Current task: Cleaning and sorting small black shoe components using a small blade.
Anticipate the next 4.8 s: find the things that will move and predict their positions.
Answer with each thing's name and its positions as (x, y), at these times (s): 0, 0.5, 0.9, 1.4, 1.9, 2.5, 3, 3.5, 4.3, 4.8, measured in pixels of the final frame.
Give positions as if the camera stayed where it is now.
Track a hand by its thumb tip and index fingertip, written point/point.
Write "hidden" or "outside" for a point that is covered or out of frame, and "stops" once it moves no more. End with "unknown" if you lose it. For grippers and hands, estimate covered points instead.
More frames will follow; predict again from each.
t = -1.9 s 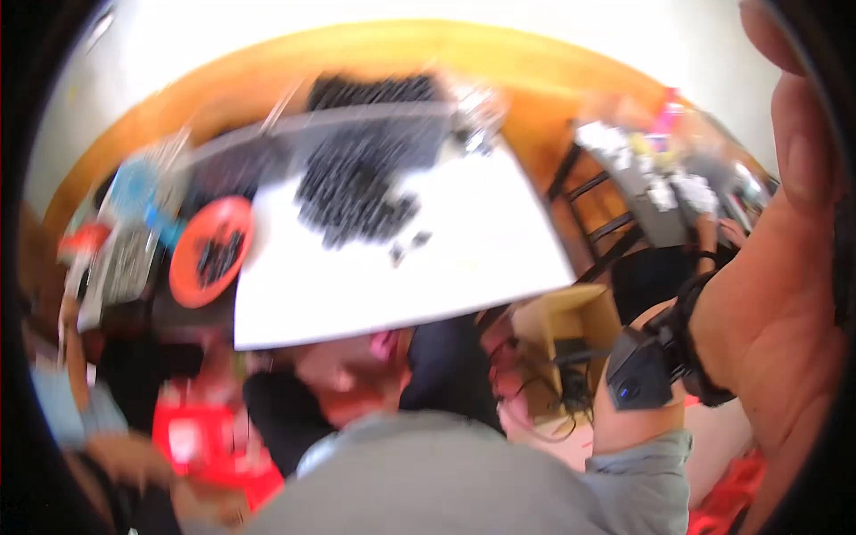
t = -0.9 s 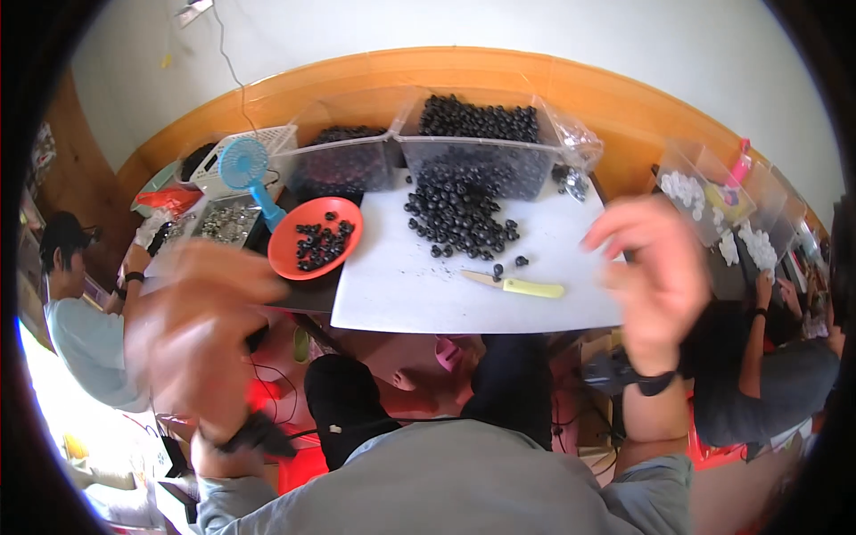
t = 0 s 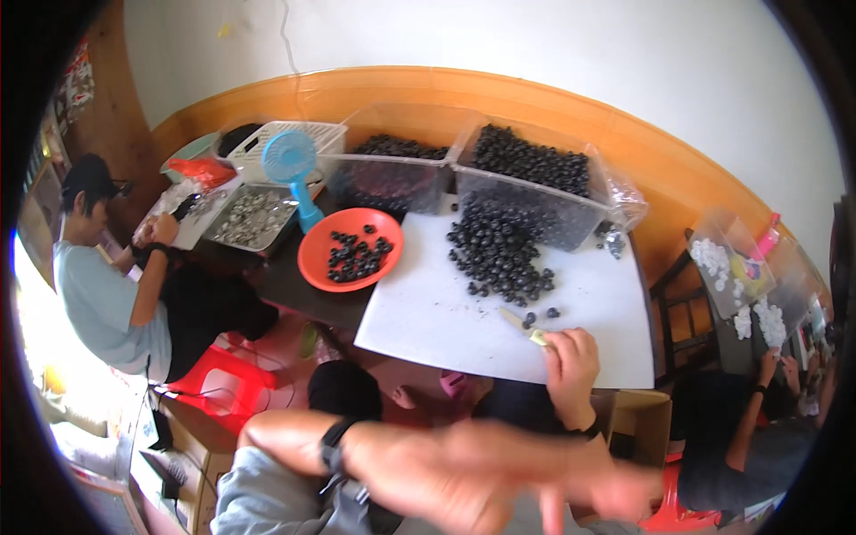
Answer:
small knife with yellow-green handle: (538, 337) (525, 334) (528, 334) (533, 335) (533, 335) (534, 335) (529, 335) (534, 329) (532, 328) (598, 317)
left hand: outside/(622, 489) outside (280, 219)/(277, 221) (308, 201)/(295, 192) (308, 204)/(305, 198) (281, 206)/(281, 195) unknown
right hand: (548, 349)/(550, 338) (544, 349)/(541, 337) (541, 345)/(542, 334) (545, 345)/(546, 336) (547, 344)/(550, 336) (546, 344)/(549, 334) (542, 342)/(545, 333) (545, 337)/(548, 320) (535, 336)/(537, 321) (596, 313)/(586, 314)

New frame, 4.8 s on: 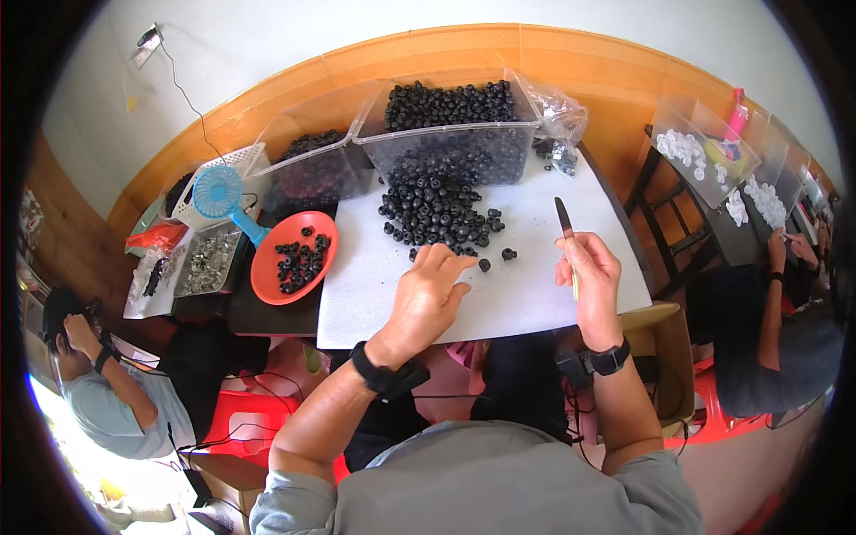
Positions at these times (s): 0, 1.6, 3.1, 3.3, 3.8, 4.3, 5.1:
small knife with yellow-green handle: (570, 245) (464, 283) (450, 306) (455, 304) (477, 292) (556, 245) (442, 316)
small round black shoe component: (484, 265) (410, 284) (416, 294) (411, 288) hidden hidden hidden
small round black shoe component: (508, 254) (508, 254) (508, 254) (508, 254) (508, 254) (494, 214) hidden
left hand: (465, 283)/(469, 267) (406, 283)/(420, 263) (416, 293)/(430, 278) (407, 292)/(418, 278) (380, 275)/(376, 256) (509, 258)/(509, 248) (379, 294)/(379, 285)
right hand: (568, 240)/(558, 245) (458, 283)/(480, 288) (439, 304)/(472, 304) (449, 303)/(476, 304) (470, 291)/(488, 291) (555, 245)/(561, 252) (449, 310)/(457, 307)

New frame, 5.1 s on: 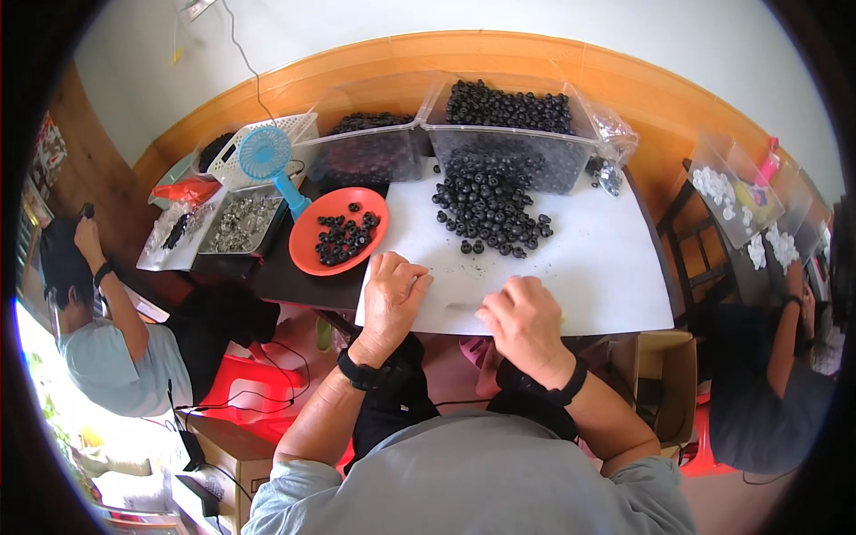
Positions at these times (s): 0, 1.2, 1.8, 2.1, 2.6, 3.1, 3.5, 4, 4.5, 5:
small knife with yellow-green handle: (481, 310) (503, 281) (507, 282) (526, 264) (507, 284) (501, 287) (490, 304) (498, 301) (496, 307) (497, 308)
small round black shoe component: hidden (440, 274) (449, 264) (468, 269) (474, 281) (472, 283) (473, 285) (474, 283) hidden hidden
left hand: (420, 280)/(422, 272) (440, 279)/(437, 268) (450, 270)/(454, 261) (460, 266)/(478, 259) (467, 282)/(486, 268) (467, 280)/(486, 270) (464, 280)/(481, 271) (467, 283)/(484, 271) (404, 247)/(410, 233) unknown
right hand: (489, 306)/(498, 304) (508, 286)/(513, 282) (512, 284)/(512, 281) (523, 267)/(529, 265) (503, 283)/(521, 293) (499, 286)/(519, 296) (488, 298)/(512, 305) (494, 298)/(517, 304) (495, 302)/(514, 305) (492, 308)/(508, 305)

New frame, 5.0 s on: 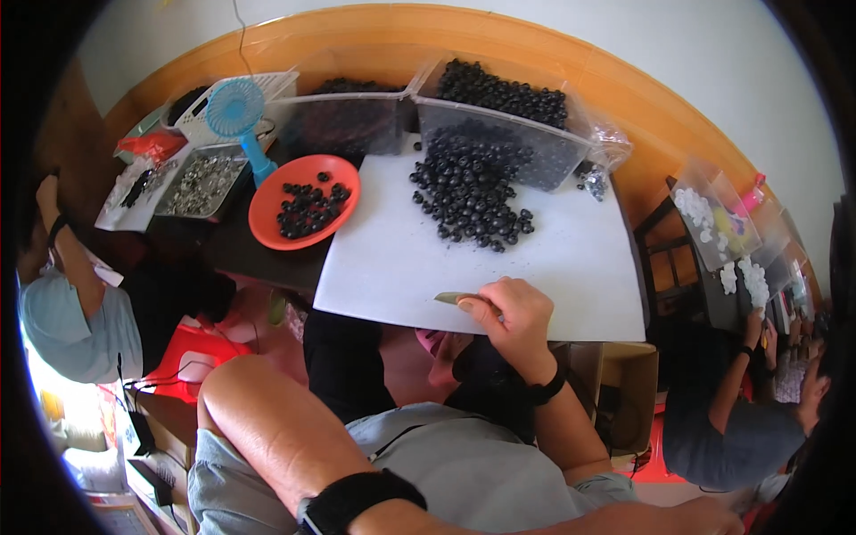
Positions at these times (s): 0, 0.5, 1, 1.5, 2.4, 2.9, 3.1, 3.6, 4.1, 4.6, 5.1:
small knife with yellow-green handle: (471, 301) (459, 299) (461, 304) (462, 306) (486, 307) (473, 301) (493, 275) (472, 264) (488, 268) (478, 269) (467, 292)
small round black shoe component: hidden hidden hidden hidden hidden (440, 249) (431, 243) (430, 245) (448, 263) (449, 268) (445, 272)
right hand: (466, 300)/(483, 299) (458, 297)/(477, 299) (459, 303)/(486, 311) (463, 303)/(485, 310) (480, 302)/(498, 305) (470, 299)/(489, 301) (485, 275)/(504, 278) (467, 264)/(484, 263) (488, 266)/(505, 281) (477, 266)/(502, 287) (466, 284)/(495, 296)

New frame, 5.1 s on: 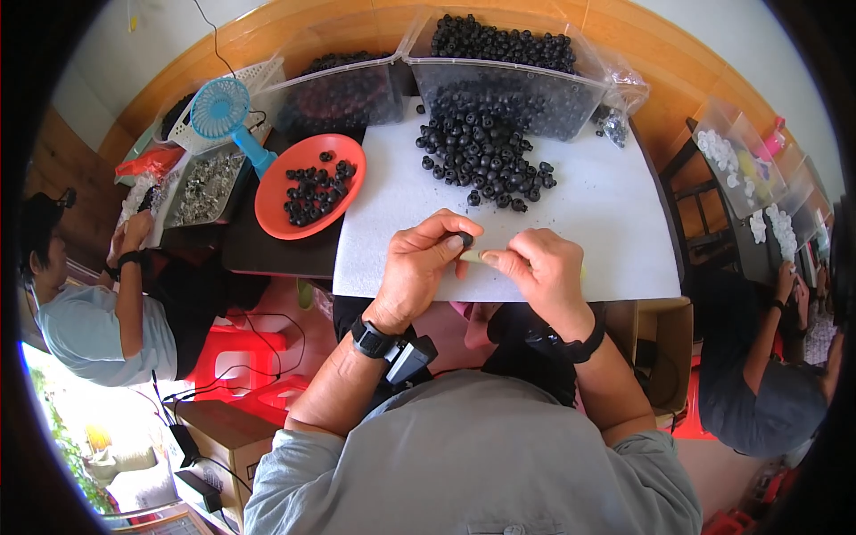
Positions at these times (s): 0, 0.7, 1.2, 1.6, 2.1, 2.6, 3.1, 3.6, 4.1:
small knife with yellow-green handle: (490, 259) (499, 236) (496, 242) (487, 261) (500, 238) (497, 252) (494, 258) (499, 265) (474, 261)
small round black shoe component: (473, 198) (473, 198) (473, 198) (473, 198) (473, 198) (473, 198) (473, 198) (469, 193) (432, 227)
left hand: (460, 240)/(478, 226) (462, 239)/(482, 223) (459, 239)/(477, 228) (460, 240)/(478, 231) (461, 239)/(481, 220) (459, 236)/(476, 226) (362, 194)/(362, 177) (468, 196)/(463, 190) (420, 231)/(427, 224)
right hand: (487, 251)/(520, 261) (499, 234)/(526, 249) (495, 240)/(523, 252) (486, 255)/(517, 260) (501, 233)/(523, 247) (495, 246)/(520, 257) (489, 253)/(516, 260) (494, 260)/(521, 262) (472, 261)/(494, 264)

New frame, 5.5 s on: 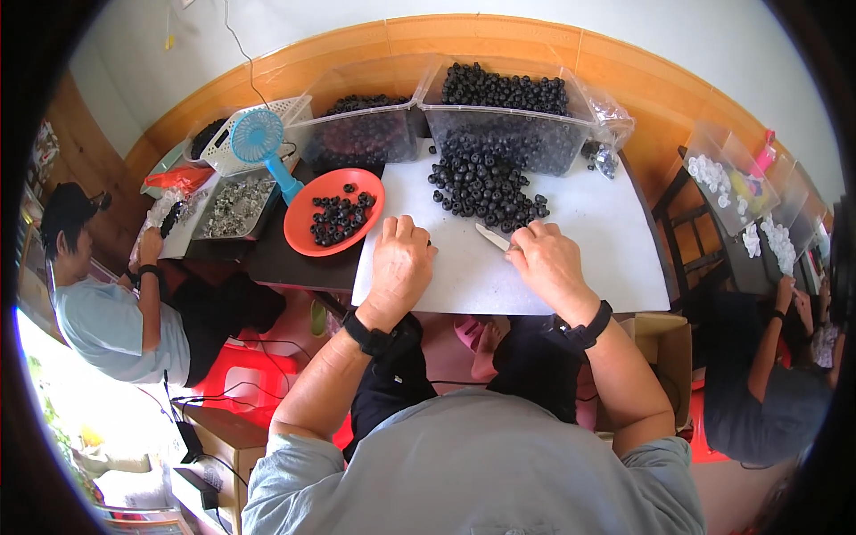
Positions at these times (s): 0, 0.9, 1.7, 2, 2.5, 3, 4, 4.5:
small knife with yellow-green handle: (507, 246) (519, 250) (533, 248) (512, 246) (501, 248) stops
small round black shoe component: (429, 242) (459, 233) (467, 242) stops
left hand: (427, 247)/(425, 241) (454, 238)/(466, 229) (461, 243)/(476, 233) (462, 245)/(478, 230) (466, 244)/(482, 231) (463, 245)/(479, 233) (462, 245)/(478, 236) (460, 246)/(475, 239)
right hand: (509, 254)/(520, 246) (535, 255)/(533, 250) (538, 252)/(537, 247) (516, 244)/(524, 250) (500, 246)/(516, 253) stops

